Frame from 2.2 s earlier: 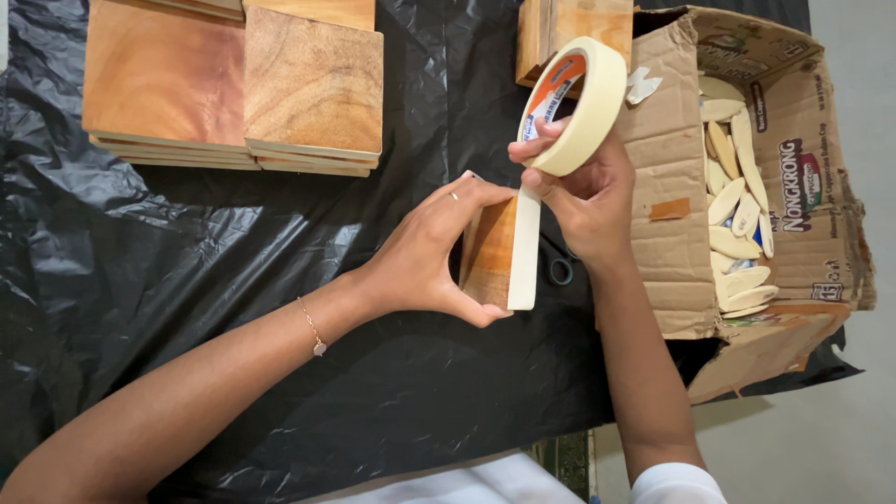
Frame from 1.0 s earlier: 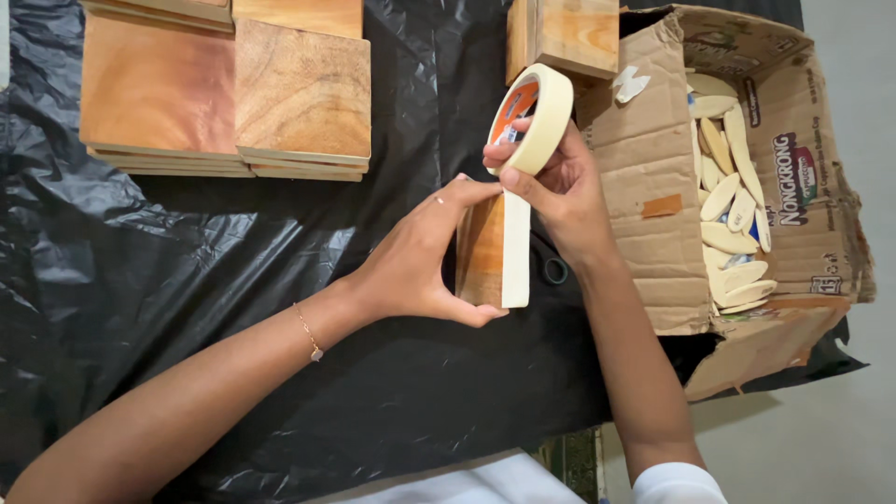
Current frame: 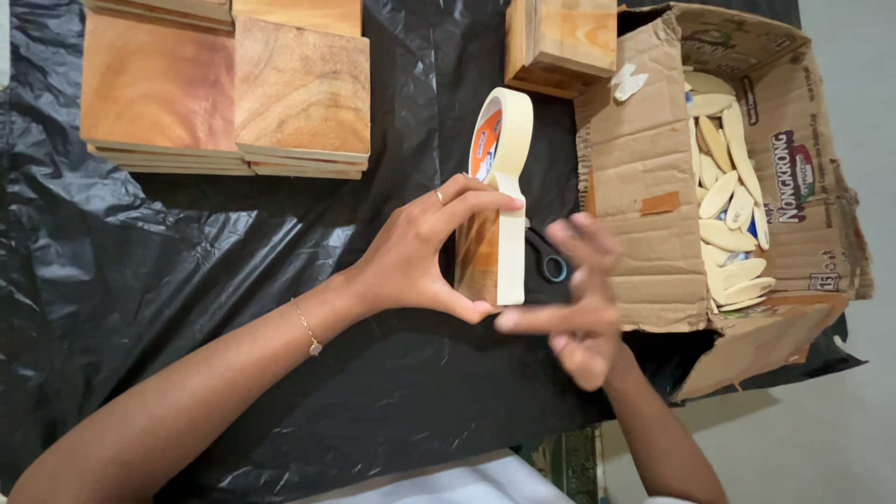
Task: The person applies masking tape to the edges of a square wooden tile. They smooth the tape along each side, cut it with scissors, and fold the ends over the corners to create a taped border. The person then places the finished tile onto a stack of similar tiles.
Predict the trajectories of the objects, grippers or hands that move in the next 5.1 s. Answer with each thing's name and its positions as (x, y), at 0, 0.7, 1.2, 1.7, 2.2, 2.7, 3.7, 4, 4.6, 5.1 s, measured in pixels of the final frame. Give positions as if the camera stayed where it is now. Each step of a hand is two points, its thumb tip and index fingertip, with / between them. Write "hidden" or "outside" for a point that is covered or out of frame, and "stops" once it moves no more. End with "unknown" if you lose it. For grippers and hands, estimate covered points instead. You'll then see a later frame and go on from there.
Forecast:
square wooden tile with taped edges: (487, 251) (492, 257) (490, 254) (492, 248) (507, 269) (495, 237) (488, 238) (489, 238) (510, 236) (518, 235)
roll of masking tape: (501, 140) (504, 147) (505, 146) (510, 141) (576, 161) (618, 231) (597, 292) (595, 319) (631, 362) (601, 406)
left hand: (493, 309)/(515, 208) (507, 314)/(521, 217) (495, 317)/(501, 172) (494, 314)/(495, 165) (508, 328)/(533, 245) (469, 275)/(529, 260) (497, 291)/(499, 186) (496, 290)/(497, 186) (513, 292)/(508, 209) (503, 299)/(543, 269)
right hand: (559, 335)/(505, 324) (543, 309)/(506, 295) (545, 270)/(502, 255) (576, 195)/(529, 174) (567, 234)/(553, 206) (566, 293)/(584, 284) (556, 355)/(562, 332) (538, 363)/(541, 367) (548, 377)/(545, 397) (531, 363)/(512, 414)

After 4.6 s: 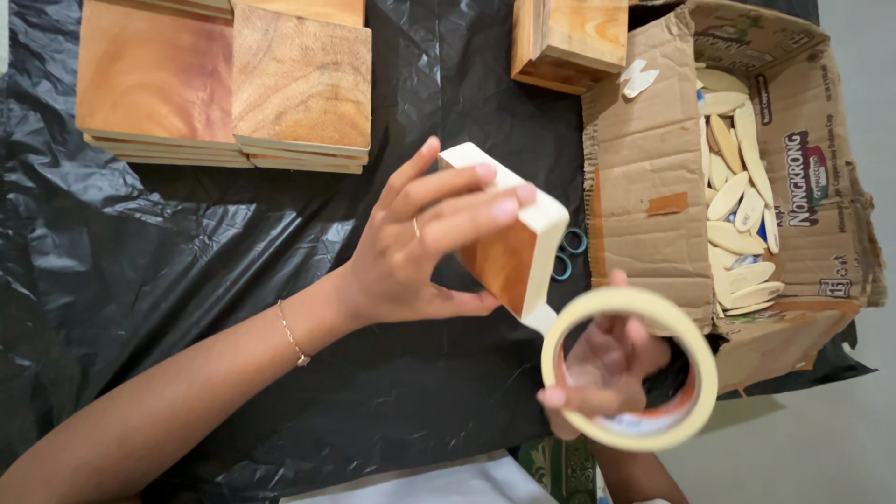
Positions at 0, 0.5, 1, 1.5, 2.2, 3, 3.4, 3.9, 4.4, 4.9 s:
square wooden tile with taped edges: (504, 238) (512, 238) (510, 251) (482, 237) (486, 231) (481, 232) (480, 231) (481, 230) (484, 237) (481, 224)
roll of masking tape: (629, 368) (597, 411) (607, 413) (583, 230) (580, 195) (570, 197) (570, 203) (562, 301) (550, 331) (557, 308)
black-handled scissors: (535, 224) (535, 224) (535, 224) (535, 224) (535, 224) (535, 224) (535, 224) (535, 224) (531, 221) (596, 233)
left hand: (507, 295)/(502, 210) (495, 303)/(537, 273) (511, 305)/(526, 231) (488, 299)/(505, 181) (493, 283)/(518, 268) (487, 285)/(513, 270) (483, 284)/(507, 266) (483, 285)/(495, 268) (482, 288)/(494, 282) (481, 281)/(494, 267)
right hand: (543, 382)/(539, 402) (527, 365)/(506, 417) (558, 367)/(571, 371) (536, 298)/(524, 277) (534, 253)/(522, 239) (526, 256)/(509, 246) (515, 278)/(524, 234) (497, 359)/(496, 313) (566, 277)/(554, 229) (594, 295)/(603, 244)

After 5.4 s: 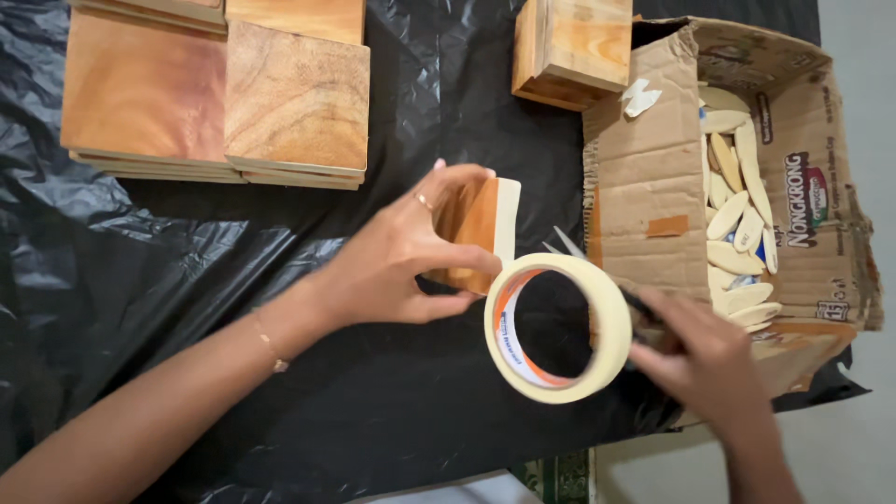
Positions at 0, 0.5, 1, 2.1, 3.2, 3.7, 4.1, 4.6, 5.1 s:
square wooden tile with taped edges: (473, 232) (441, 276) (425, 274) (440, 267) (423, 275) (419, 272) (415, 272) (460, 308) (483, 287)
roll of masking tape: (557, 328) (506, 306) (506, 311) (506, 311) (506, 311) (503, 303) (504, 302) (524, 307) (520, 303)
black-handled scissors: (616, 291) (602, 342) (549, 303) (523, 304) (543, 232) (544, 223) stops
left hand: (475, 292)/(499, 275) (419, 302)/(465, 300) (401, 299)/(485, 248) (411, 295)/(500, 240) (404, 325)/(463, 289) (407, 327)/(445, 321) (397, 324)/(440, 311) (453, 371)/(483, 349) (482, 355)/(472, 213)
right hand: (624, 342)/(628, 293) (635, 403)/(629, 345) (630, 336)/(630, 290) (591, 320)/(607, 295) (555, 298)/(574, 281) (465, 341)/(468, 270) (461, 345)/(471, 277) (519, 310)/(530, 266) (539, 376)/(488, 334)

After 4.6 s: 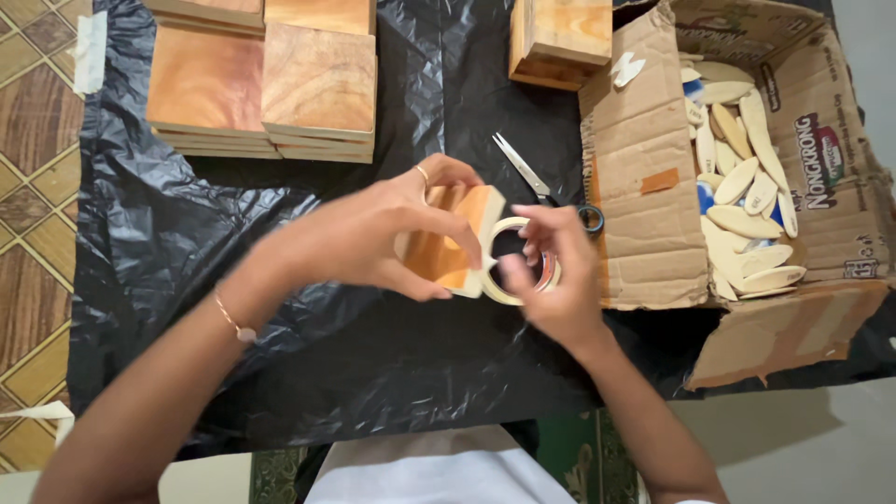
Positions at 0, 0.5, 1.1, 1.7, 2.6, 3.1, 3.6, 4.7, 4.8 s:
square wooden tile with taped edges: (448, 239) (467, 220) (464, 228) (464, 228) (463, 230) (460, 236) (472, 229) (510, 227) (510, 227)
left hand: (444, 297)/(470, 275) (470, 281)/(455, 156) (458, 283)/(458, 154) (459, 284)/(457, 161) (463, 287)/(456, 164) (475, 283)/(467, 170) (494, 281)/(463, 161) (439, 230)/(471, 233) (432, 223)/(466, 231)
right hand: (510, 255)/(517, 213) (525, 304)/(478, 269) (529, 258)/(493, 226) (533, 281)/(484, 265) (484, 208)/(493, 217) (497, 277)/(510, 212) (554, 257)/(513, 201) (548, 236)/(542, 196) (548, 236)/(541, 199)

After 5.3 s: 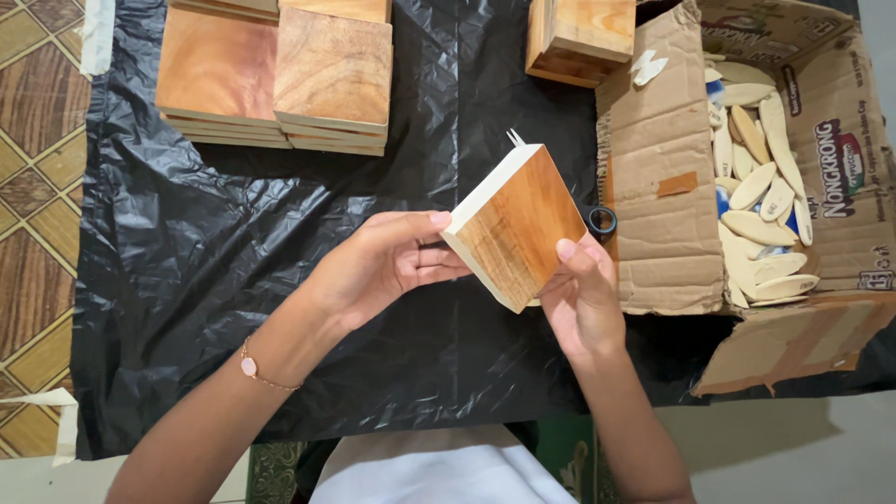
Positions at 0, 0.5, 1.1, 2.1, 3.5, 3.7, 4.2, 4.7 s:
square wooden tile with taped edges: (515, 227) (467, 253) (431, 257) stops
left hand: (444, 212)/(476, 232) (372, 193)/(416, 230) (379, 261)/(364, 208) (447, 298)/(437, 294) (407, 289)/(419, 293) (410, 291)/(420, 293) (413, 294)/(423, 285) (416, 296)/(425, 281)
right hand: (558, 240)/(551, 203) (485, 299)/(503, 253) (460, 322)/(451, 240) (477, 295)/(481, 293) (442, 282)/(453, 288) (465, 300)/(438, 288) (509, 357)/(464, 301) (497, 361)/(463, 300)

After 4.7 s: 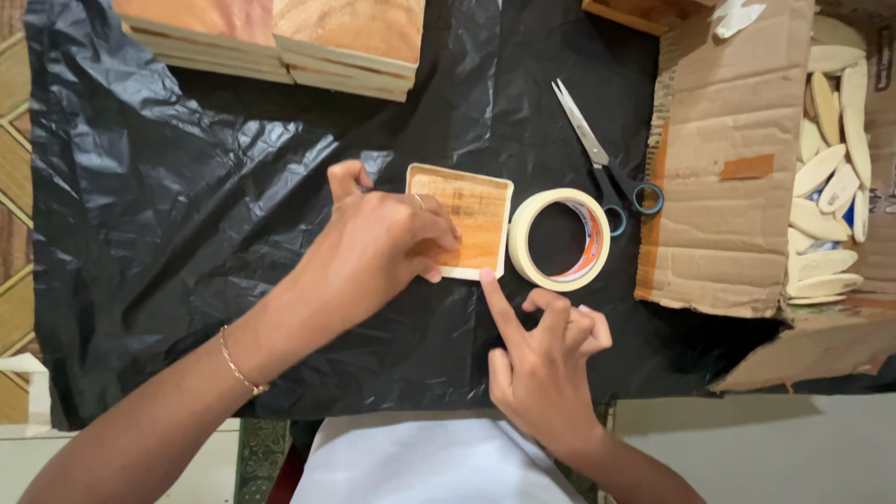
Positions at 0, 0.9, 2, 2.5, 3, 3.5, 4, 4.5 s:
square wooden tile with taped edges: (456, 223) (456, 224) (478, 213) (513, 206) (552, 267) (540, 276) (519, 210) (535, 176)
roll of masking tape: (559, 241) (559, 241) (605, 269) (616, 277) (638, 297) (638, 297) (604, 267) (533, 222)
left hand: (433, 269)/(445, 253) (406, 315)/(410, 264) (429, 295)/(460, 209) (496, 274)/(492, 48) (521, 252)/(588, 244) (509, 248)/(551, 265) (512, 252)/(472, 98) (513, 248)/(514, 35)
right hand: (516, 343)/(486, 277) (520, 344)/(489, 280) (569, 303)/(587, 270) (575, 289)/(611, 248) (608, 244)/(654, 196) (593, 251)/(632, 201) (585, 313)/(639, 220) (542, 273)/(632, 117)

